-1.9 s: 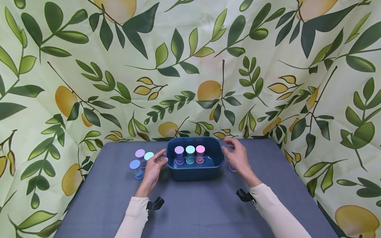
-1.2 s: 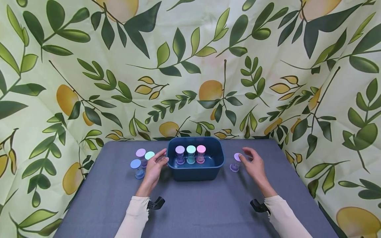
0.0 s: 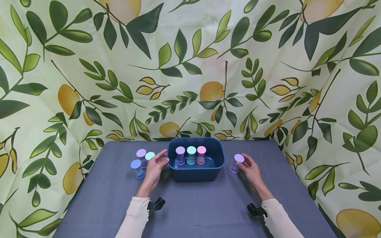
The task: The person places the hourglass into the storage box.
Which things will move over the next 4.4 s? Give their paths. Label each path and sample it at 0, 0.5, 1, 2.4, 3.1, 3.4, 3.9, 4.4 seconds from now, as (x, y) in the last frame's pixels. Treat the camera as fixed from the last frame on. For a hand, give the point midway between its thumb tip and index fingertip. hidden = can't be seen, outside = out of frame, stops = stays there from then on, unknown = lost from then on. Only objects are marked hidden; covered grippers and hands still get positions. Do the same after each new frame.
purple hourglass: (237, 163) (237, 164) (236, 160) (227, 143) (213, 142) (206, 145) (195, 149) (187, 152)
right hand: (243, 159) (242, 159) (242, 156) (233, 137) (218, 137) (209, 139) (197, 144) (188, 149)

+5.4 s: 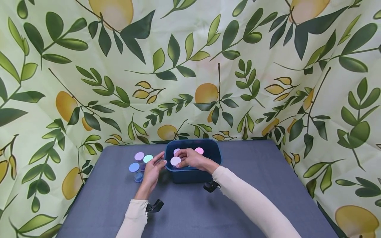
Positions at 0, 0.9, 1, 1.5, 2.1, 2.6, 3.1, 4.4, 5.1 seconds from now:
right hand: (176, 163) (176, 168) (176, 168) (176, 168) (177, 162) (186, 155) (199, 152) (223, 145) (224, 149)

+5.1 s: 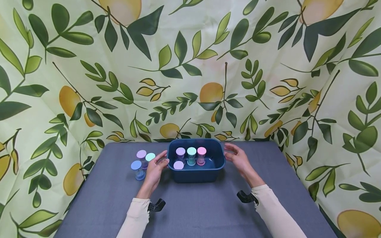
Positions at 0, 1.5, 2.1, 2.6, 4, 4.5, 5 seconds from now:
left hand: (168, 156) (166, 156) (161, 157) (146, 162) (137, 168) stops

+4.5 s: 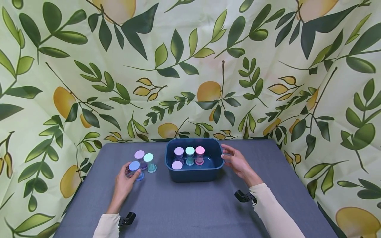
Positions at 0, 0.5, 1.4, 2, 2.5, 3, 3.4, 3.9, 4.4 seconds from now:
blue hourglass: (137, 171) (136, 173) (133, 171) (136, 165) (148, 159) (160, 152) (171, 149) (185, 149) (193, 150)
left hand: (135, 168) (135, 169) (132, 168) (135, 162) (148, 155) (160, 147) (173, 144) (186, 145) (195, 146)

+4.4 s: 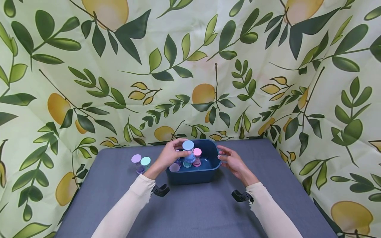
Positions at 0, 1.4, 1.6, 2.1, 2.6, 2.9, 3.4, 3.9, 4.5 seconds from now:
blue hourglass: (189, 151) (206, 161) (208, 162) (209, 165) stops
left hand: (192, 147) (209, 161) (211, 163) (212, 167) (211, 168) (210, 168) (211, 167) (209, 163) (204, 163)

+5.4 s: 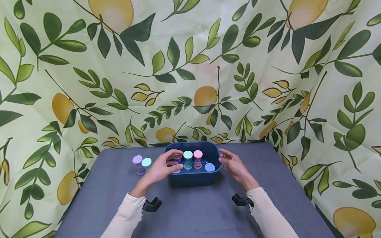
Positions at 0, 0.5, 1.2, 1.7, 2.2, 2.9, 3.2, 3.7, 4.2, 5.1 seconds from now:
left hand: (185, 161) (170, 159) (154, 162) (143, 161) (135, 160) (133, 161) (134, 161) (135, 162) stops

